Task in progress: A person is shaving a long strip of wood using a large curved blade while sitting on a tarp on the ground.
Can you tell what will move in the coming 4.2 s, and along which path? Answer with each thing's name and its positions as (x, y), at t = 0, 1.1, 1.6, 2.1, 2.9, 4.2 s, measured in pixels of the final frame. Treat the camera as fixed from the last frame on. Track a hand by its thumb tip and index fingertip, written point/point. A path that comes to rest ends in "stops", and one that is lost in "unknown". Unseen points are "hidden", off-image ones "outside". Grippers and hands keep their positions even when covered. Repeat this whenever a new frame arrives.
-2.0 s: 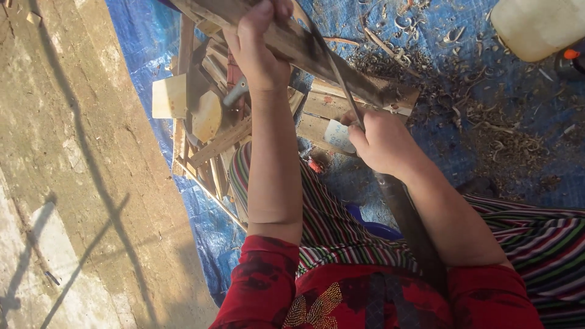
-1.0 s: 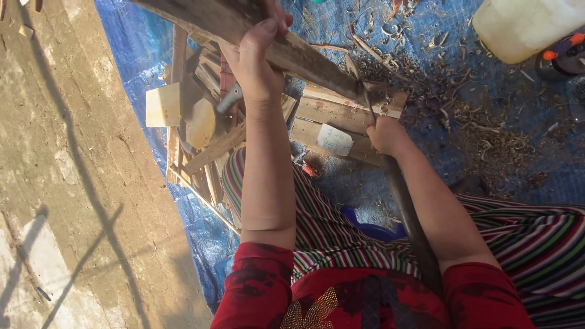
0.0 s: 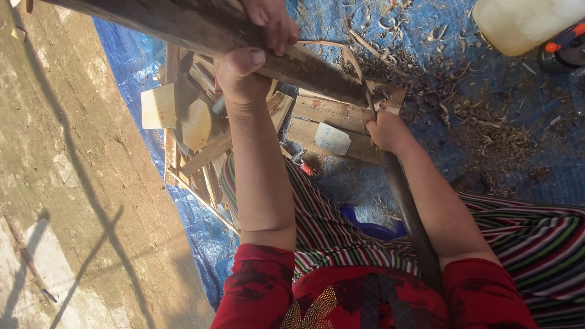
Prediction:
long dark wooden strip: (247, 41) (251, 44) (244, 34) (272, 16) (186, 41) (202, 56)
long-handled curved blade: (389, 160) (394, 159) (391, 155) (385, 160) (415, 141) (418, 145)
left hand: (261, 55)/(264, 18) (266, 42)/(257, 15) (279, 46)/(270, 15) (311, 40)/outside (153, 33)/(189, 10) (158, 71)/(200, 32)
right hand: (373, 126)/(370, 135) (379, 128)/(379, 143) (374, 126)/(376, 141) (367, 130)/(367, 137) (395, 109)/(384, 109) (403, 96)/(386, 115)

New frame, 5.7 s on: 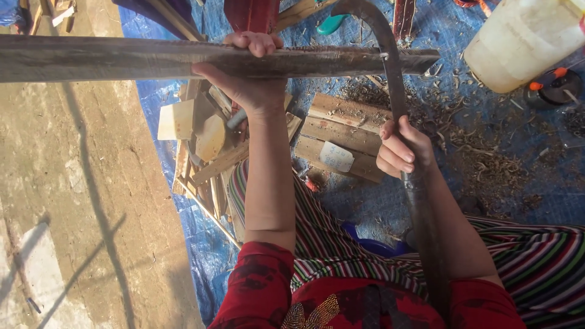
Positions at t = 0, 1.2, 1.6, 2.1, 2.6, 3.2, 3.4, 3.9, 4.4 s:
long dark wooden strip: (215, 61) (212, 70) (221, 46) (204, 55) (207, 49) (215, 52) (210, 41) (357, 48) (374, 114)
long-handled curved blade: (411, 164) (418, 150) (390, 167) (418, 152) (397, 162) (397, 160) (396, 159) (384, 184) (386, 189)
left hand: (192, 77)/(243, 47) (200, 72)/(231, 40) (227, 61)/(251, 30) (209, 68)/(235, 40) (210, 69)/(222, 43) (214, 68)/(230, 38) (224, 63)/(231, 29) (356, 54)/(364, 23) (384, 82)/(376, 59)
right hand: (403, 117)/(388, 136) (415, 103)/(403, 121) (378, 116)/(365, 136) (418, 99)/(402, 115) (389, 110)/(374, 131) (389, 109)/(376, 131) (392, 111)/(380, 133) (361, 143)/(346, 151) (372, 154)/(357, 162)

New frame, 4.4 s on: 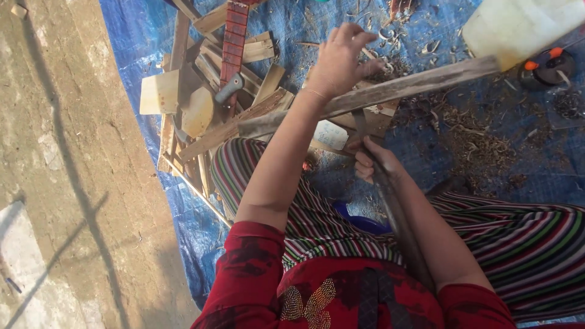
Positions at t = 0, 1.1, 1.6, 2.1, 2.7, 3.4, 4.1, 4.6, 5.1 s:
long dark wooden strip: (370, 96) (330, 39) (335, 32) (332, 30) (334, 32) (333, 32) (331, 38) (331, 28) (330, 28)
long-handled curved blade: (379, 174) (395, 182) (422, 185) (421, 172) (416, 174) (391, 162) (406, 158) (400, 163) (410, 163)
left hand: (382, 61)/(374, 35) (299, 11)/(286, 2) outside (322, 3)/outside (333, 13)/outside (321, 8)/outside (322, 17)/outside (336, 16)/outside (325, 10)/outside
right hand: (366, 138)/(350, 146) (380, 151)/(381, 154) (406, 152)/(404, 136) (399, 132)/(392, 120) (398, 139)/(391, 121) (373, 114)/(370, 112) (387, 113)/(381, 111) (379, 120)/(375, 113) (389, 120)/(382, 115)

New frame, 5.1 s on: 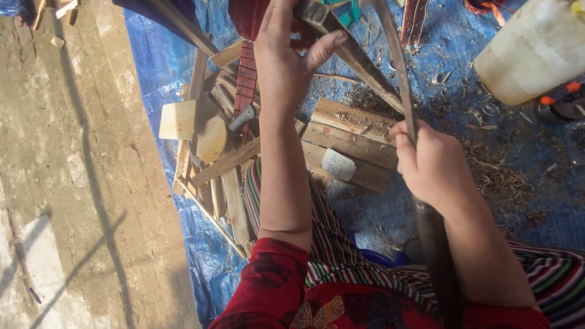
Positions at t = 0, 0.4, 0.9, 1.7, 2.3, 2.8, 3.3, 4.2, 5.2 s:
long dark wooden strip: (352, 55) (356, 66) (355, 69) (357, 67) (346, 68) (349, 67) (345, 73) (340, 73) (348, 71)
long-handled curved blade: (422, 183) (408, 179) (410, 180) (388, 178) (403, 175) (390, 182) (393, 180) (403, 179) (388, 183)
left hand: (349, 39)/outside (352, 49)/(316, 20) (342, 54)/(318, 16) (331, 49)/(306, 21) (311, 40)/(298, 24) (317, 42)/(301, 29) (316, 41)/(297, 31) (314, 47)/(293, 29) (305, 18)/(286, 11)
right hand: (402, 140)/(396, 136) (389, 140)/(381, 144) (394, 135)/(395, 135) (367, 137)/(361, 136) (387, 132)/(392, 140) (368, 141)/(366, 136) (376, 139)/(382, 149) (389, 138)/(400, 144) (368, 151)/(360, 152)

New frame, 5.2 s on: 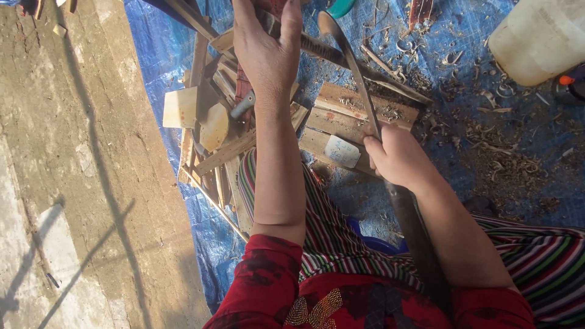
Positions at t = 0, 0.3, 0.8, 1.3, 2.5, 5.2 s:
long dark wooden strip: (343, 59) (341, 62) (337, 57) (339, 58) (342, 64) (271, 32)
long-handled curved blade: (391, 175) (391, 173) (390, 175) (413, 165) (395, 172) (388, 160)
left hand: (292, 4)/outside (303, 23)/outside (296, 32)/outside (294, 30)/outside (303, 40)/(302, 16) (165, 24)/(242, 24)
right hand: (369, 142)/(362, 143) (374, 135)/(372, 135) (367, 141)/(365, 142) (394, 127)/(397, 140) (373, 145)/(371, 147) (364, 133)/(359, 134)

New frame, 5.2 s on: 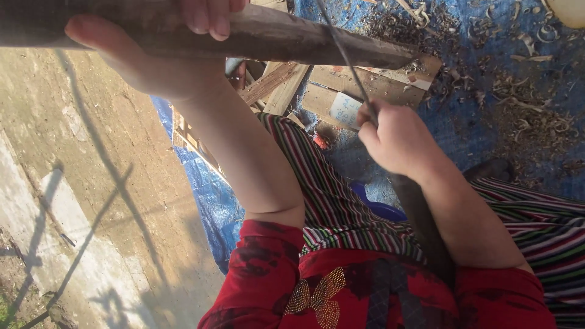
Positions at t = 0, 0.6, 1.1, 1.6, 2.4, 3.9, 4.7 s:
long dark wooden strip: (233, 32) (235, 51) (242, 38) (246, 28) (246, 38) stops
long-handled curved blade: (395, 160) (407, 149) (419, 145) (411, 141) (400, 149) (392, 157) (392, 155)
left hand: (76, 39)/(188, 26) (84, 74)/(155, 28) unknown
right hand: (368, 126)/(363, 127) (385, 113)/(381, 116) (402, 113)/(401, 119) (396, 111)/(395, 121) (380, 115)/(372, 116) (365, 126)/(360, 131) (370, 120)/(364, 123)

